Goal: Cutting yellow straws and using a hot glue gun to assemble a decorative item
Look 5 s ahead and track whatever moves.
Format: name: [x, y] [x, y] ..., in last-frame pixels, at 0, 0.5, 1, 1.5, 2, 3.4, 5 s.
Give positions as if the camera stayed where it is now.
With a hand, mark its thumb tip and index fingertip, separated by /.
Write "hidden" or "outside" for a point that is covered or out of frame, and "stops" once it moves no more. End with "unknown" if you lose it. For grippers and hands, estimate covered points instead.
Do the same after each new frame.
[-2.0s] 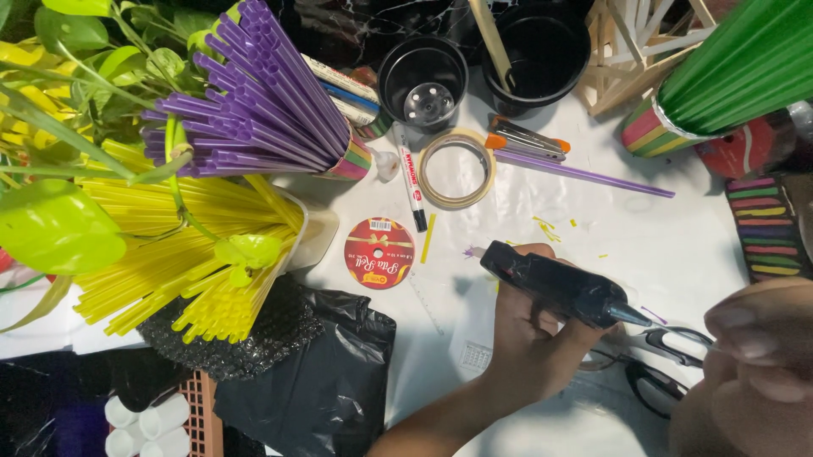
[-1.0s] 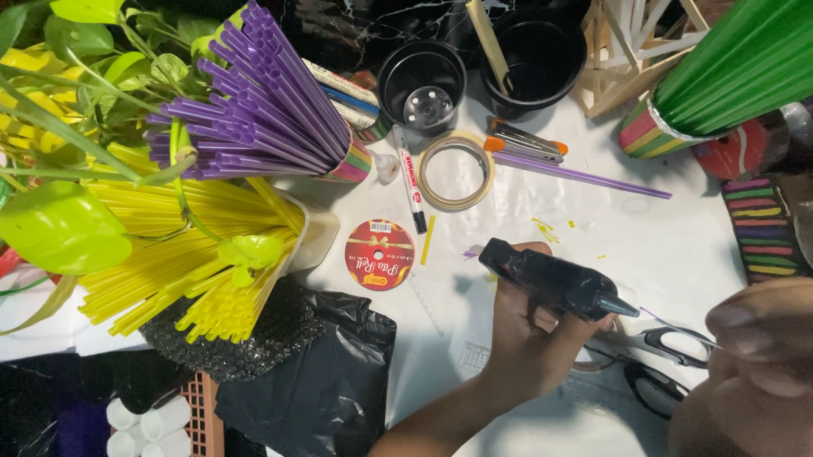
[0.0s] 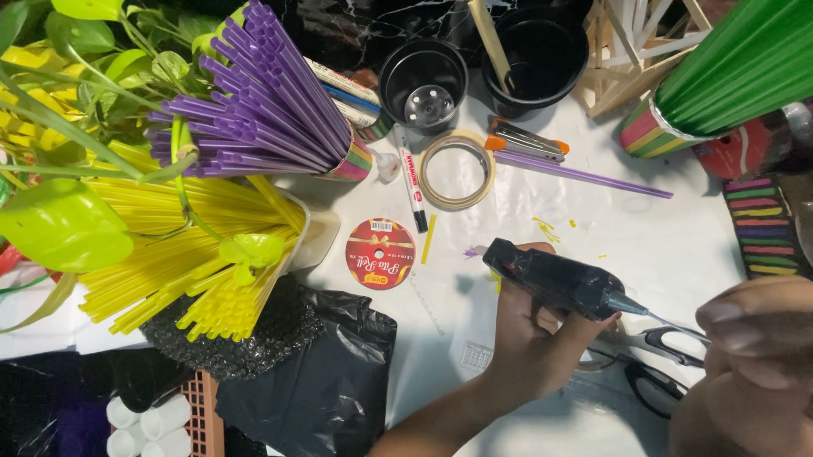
thin metal wire: [678, 328] [679, 326] [679, 326] [678, 325] [677, 325] hidden [650, 316]
left hand: [612, 307]/[566, 273] [607, 312]/[566, 268] [605, 312]/[562, 264] [604, 311]/[564, 268] [604, 311]/[561, 261] [608, 333]/[566, 286] [599, 309]/[567, 267]
right hand: [744, 309]/[720, 306] [751, 334]/[707, 301] [756, 305]/[719, 326] [730, 328]/[727, 326] [726, 344]/[728, 344] [770, 341]/[718, 325] [780, 343]/[689, 316]

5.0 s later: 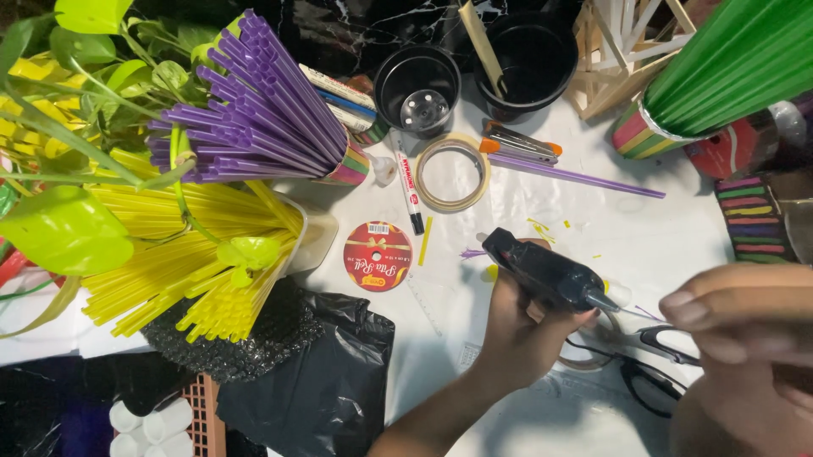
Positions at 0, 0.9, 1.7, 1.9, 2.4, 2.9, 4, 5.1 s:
thin metal wire: [645, 316] [647, 327] [648, 321] [654, 317] [649, 319] [642, 317] [645, 322] [670, 319]
left hand: [593, 310]/[561, 268] [593, 317]/[555, 264] [591, 315]/[558, 275] [590, 315]/[558, 267] [592, 314]/[556, 263] [593, 307]/[566, 274] [593, 311]/[563, 272] [592, 312]/[575, 304]
right hand: [774, 341]/[684, 315] [737, 334]/[753, 349] [733, 327]/[706, 349] [745, 318]/[705, 327] [739, 306]/[698, 330] [697, 349]/[676, 333] [764, 340]/[692, 317] [750, 310]/[716, 326]

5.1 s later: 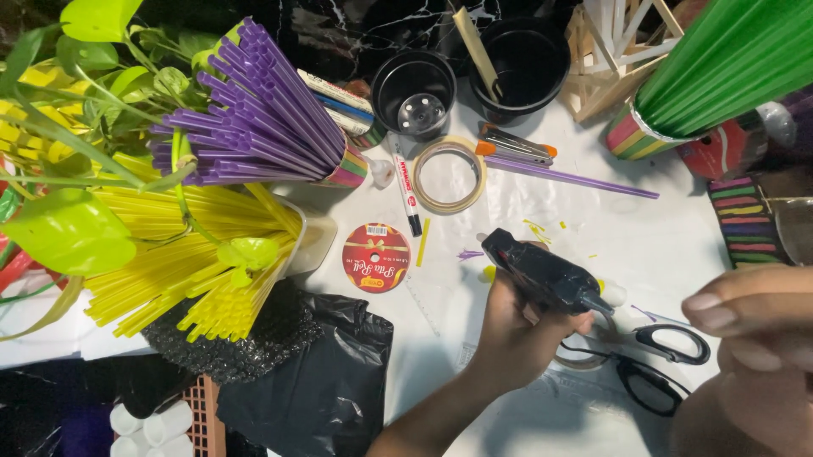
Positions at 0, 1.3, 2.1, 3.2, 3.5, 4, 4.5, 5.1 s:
black hot glue gun: [544, 272] [542, 251] [538, 246] [556, 267] [556, 269] [464, 225] [483, 216] [513, 255]
thin metal wire: [666, 319] [670, 314] [671, 314] [686, 294] [687, 294] hidden hidden hidden
left hand: [589, 311]/[572, 304] [591, 293]/[592, 333] [583, 292]/[582, 319] [609, 310]/[581, 357] [606, 313]/[616, 293] [524, 238]/[511, 250] [514, 239]/[518, 225] [538, 292]/[555, 214]
right hand: [744, 309]/[711, 325] [764, 299]/[718, 318] [758, 306]/[717, 316] [775, 303]/[732, 297] [775, 305]/[731, 294] [649, 338]/[619, 285] [519, 354]/[513, 335] [552, 294]/[517, 271]

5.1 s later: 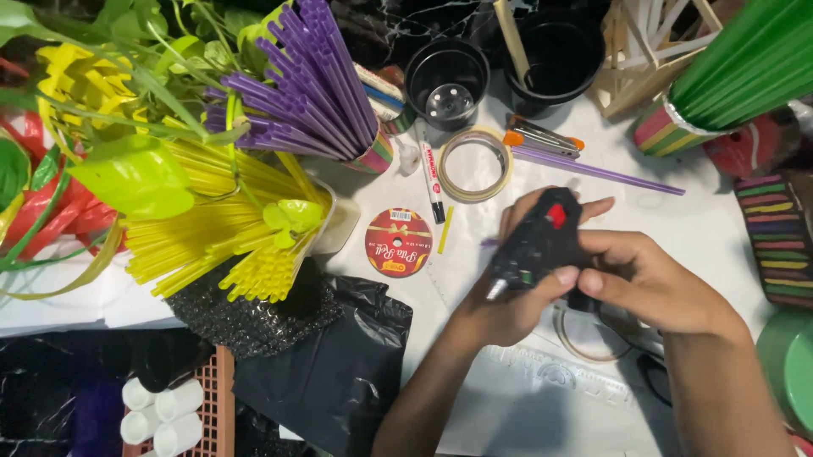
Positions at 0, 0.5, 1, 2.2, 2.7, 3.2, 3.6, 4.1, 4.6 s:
black hot glue gun: [544, 241] [608, 206] [660, 221] [679, 221] [682, 221] [680, 220] [679, 221] [656, 221] [653, 223]
left hand: [572, 276]/[590, 201] [578, 245]/[593, 267] [604, 291]/[599, 208] [650, 315]/[623, 245] [649, 318]/[625, 228] [648, 316]/[623, 232] [647, 317]/[623, 249] [649, 325]/[613, 260] [645, 316]/[606, 231]
right hand: [582, 281]/[544, 260] [616, 278]/[599, 274] [631, 296]/[605, 278] [579, 257]/[589, 238] [583, 249]/[604, 231] [584, 248]/[600, 237] [575, 257]/[592, 246] [569, 268]/[595, 275] [579, 247]/[584, 231]

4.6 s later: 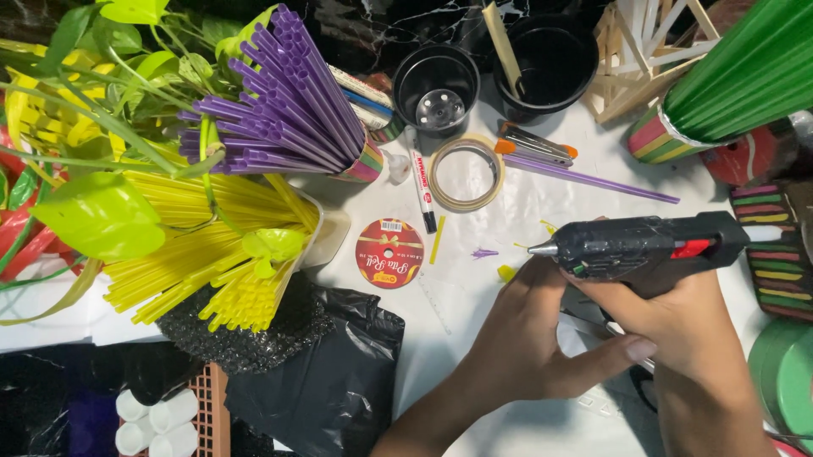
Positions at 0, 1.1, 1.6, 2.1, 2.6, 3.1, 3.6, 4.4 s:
black hot glue gun: [648, 248] [670, 245] [703, 236] [679, 243] [681, 233] [675, 228] stops
left hand: [639, 350]/[600, 255] [640, 346]/[612, 245] [588, 317]/[555, 211] [405, 242]/[408, 209] [462, 262]/[455, 221] [472, 262]/[463, 225] [423, 247]/[426, 226] [409, 230]/[408, 211]
right hand: [573, 266]/[578, 249] [586, 268]/[598, 258] [612, 269]/[632, 224] [648, 283]/[693, 291] [670, 266]/[709, 262] [681, 263]/[709, 239] [696, 273]/[710, 242] [536, 436]/[530, 422]

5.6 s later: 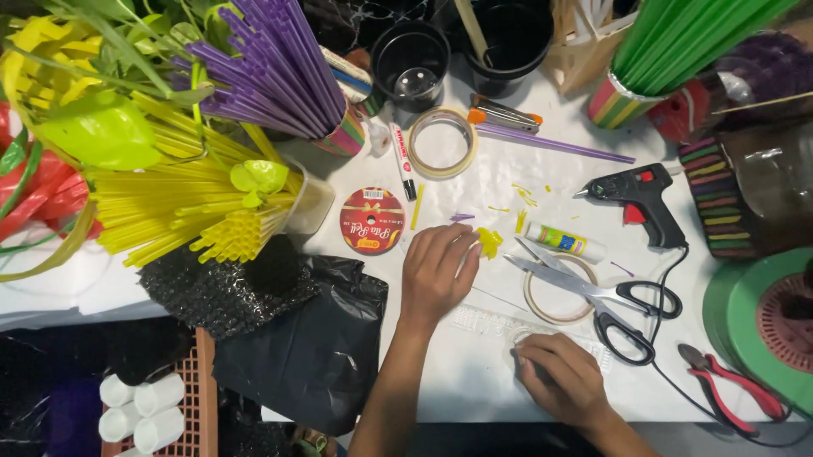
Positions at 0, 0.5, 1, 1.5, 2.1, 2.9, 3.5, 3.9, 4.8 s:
right hand: [523, 358]/[520, 352] [586, 240]/[601, 194] [577, 244]/[587, 194] [577, 242]/[587, 194] [580, 244]/[587, 197] [574, 244]/[587, 193] [573, 245]/[590, 189] [572, 242]/[587, 192] [636, 214]/[683, 199]

